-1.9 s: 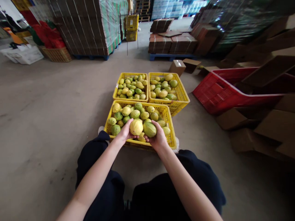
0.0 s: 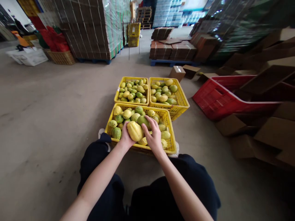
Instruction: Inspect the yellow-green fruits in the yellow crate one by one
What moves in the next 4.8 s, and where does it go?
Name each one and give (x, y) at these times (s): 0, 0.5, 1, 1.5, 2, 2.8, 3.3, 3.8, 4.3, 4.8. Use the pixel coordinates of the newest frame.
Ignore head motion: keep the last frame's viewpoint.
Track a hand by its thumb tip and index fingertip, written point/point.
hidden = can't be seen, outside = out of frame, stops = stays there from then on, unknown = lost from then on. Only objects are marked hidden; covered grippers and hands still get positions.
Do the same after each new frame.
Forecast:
ridged yellow fruit: (135, 131) (134, 133) (151, 124) (143, 127) stops
smooth green fruit: (143, 122) (137, 123) (134, 120) (129, 125) (130, 126) stops
left hand: (130, 120)/(135, 122) (131, 120)/(134, 123) (127, 116)/(134, 113) (124, 114)/(132, 118) (122, 117)/(133, 122) (124, 118)/(134, 123) stops
right hand: (143, 124)/(143, 116) (126, 142)/(132, 124) (142, 130)/(152, 117) (136, 133)/(144, 119) (138, 134)/(142, 120) stops

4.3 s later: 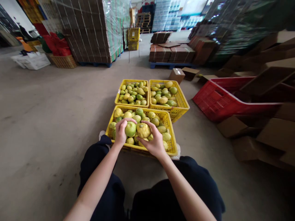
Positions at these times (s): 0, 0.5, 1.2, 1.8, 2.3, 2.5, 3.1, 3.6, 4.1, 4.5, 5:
ridged yellow fruit: (143, 130) (143, 130) (143, 130) (143, 130) (145, 132) (145, 132) (147, 132) (151, 126) (151, 127) (154, 129) (161, 126)
smooth green fruit: (130, 129) (130, 129) (130, 129) (130, 128) (133, 127) (134, 127) (135, 128) (137, 121) (134, 121) (131, 123) hidden
left hand: (126, 121)/(135, 125) (126, 121)/(134, 124) (126, 121)/(135, 124) (126, 120)/(135, 124) (130, 119)/(135, 121) (130, 120)/(136, 124) (131, 120)/(136, 125) (140, 126)/(136, 115) (127, 118)/(131, 113) (125, 114)/(135, 115) unknown
right hand: (138, 136)/(142, 123) (138, 136)/(142, 123) (138, 136)/(142, 123) (138, 136)/(142, 123) (144, 125)/(144, 126) (145, 125)/(143, 127) (147, 123)/(144, 127) (144, 128)/(155, 122) (153, 126)/(152, 121) (161, 120)/(152, 121) (171, 118)/(163, 117)

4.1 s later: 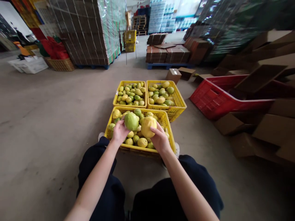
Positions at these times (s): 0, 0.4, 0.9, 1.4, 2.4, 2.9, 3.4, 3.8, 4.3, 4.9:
ridged yellow fruit: (148, 127) (152, 128) (157, 125) (155, 124) (169, 111) (174, 104) stops
large oblong yellow-green fruit: (159, 129) (159, 129) (159, 129) (159, 129) (159, 129) (159, 129) (156, 127) (151, 116) (115, 126) (103, 125)
right hand: (150, 126)/(149, 120) (158, 119)/(149, 121) (167, 117)/(160, 116) (163, 118)/(158, 117) (174, 108)/(168, 109) (164, 131)/(166, 130) (153, 131)/(156, 127) (151, 124)/(154, 115) (130, 128)/(130, 113) (143, 142)/(144, 138)

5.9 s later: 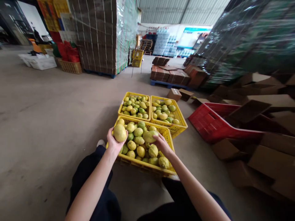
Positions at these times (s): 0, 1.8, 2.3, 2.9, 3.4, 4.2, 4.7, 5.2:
large oblong yellow-green fruit: (120, 133) (145, 144) (147, 150) (153, 146) (153, 148) (157, 145) (155, 147) (159, 147)
small oval yellow-green fruit: (150, 136) (149, 134) (146, 136) (138, 139) (138, 141) (136, 136) (137, 137) (138, 140)
left hand: (115, 126)/(118, 124) (140, 134)/(144, 132) (140, 133)/(146, 130) (133, 127)/(141, 135) (136, 128)/(142, 136) (133, 130)/(138, 130) (136, 131)/(142, 129) (136, 131)/(140, 127)

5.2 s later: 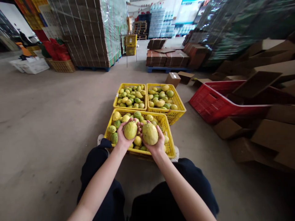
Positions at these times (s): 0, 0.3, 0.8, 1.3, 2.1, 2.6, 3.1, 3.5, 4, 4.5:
large oblong yellow-green fruit: (150, 134) (150, 132) (151, 130) (150, 132) (160, 131) (173, 129) (162, 131) (149, 143) (142, 153) hidden
small oval yellow-green fruit: (130, 130) (129, 126) (130, 127) (128, 127) (131, 139) hidden hidden hidden hidden hidden
left hand: (127, 122)/(131, 117) (126, 120)/(128, 118) (127, 121)/(131, 116) (125, 120)/(130, 116) (129, 134)/(133, 133) (124, 100)/(126, 101) (122, 140)/(120, 143) (120, 141)/(119, 139) (120, 140)/(120, 137) (119, 138)/(119, 136)
right hand: (155, 124)/(148, 122) (156, 123)/(149, 123) (154, 124)/(149, 122) (154, 124)/(149, 123) (165, 126)/(159, 121) (179, 125)/(173, 119) (167, 127)/(163, 124) (149, 136)/(148, 137) (142, 144)/(142, 145) (167, 97)/(163, 97)

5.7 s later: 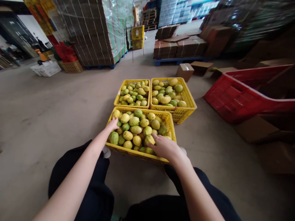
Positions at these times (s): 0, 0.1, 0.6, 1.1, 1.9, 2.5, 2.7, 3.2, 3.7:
large bumpy green fruit: (119, 123) (119, 123) (132, 127) (152, 124) (142, 133) (138, 130) (135, 133) (140, 136) (144, 131)
pale yellow fruit: hidden hidden hidden (110, 128) (111, 121) (121, 126) (121, 130) (125, 133) (129, 128)
left hand: (120, 129)/(119, 118) (121, 130)/(119, 119) (135, 130)/(135, 125) (111, 134)/(113, 125) (107, 113)/(117, 115) (118, 119)/(123, 119) (117, 120)/(125, 122) (123, 125)/(129, 127) (126, 119)/(131, 120)
right hand: (148, 145)/(151, 141) (149, 144)/(151, 140) (132, 142)/(134, 119) (142, 123)/(150, 117) (142, 126)/(141, 127) (146, 122)/(139, 124) (145, 123)/(137, 124) (148, 127)/(142, 127) (152, 121)/(146, 122)

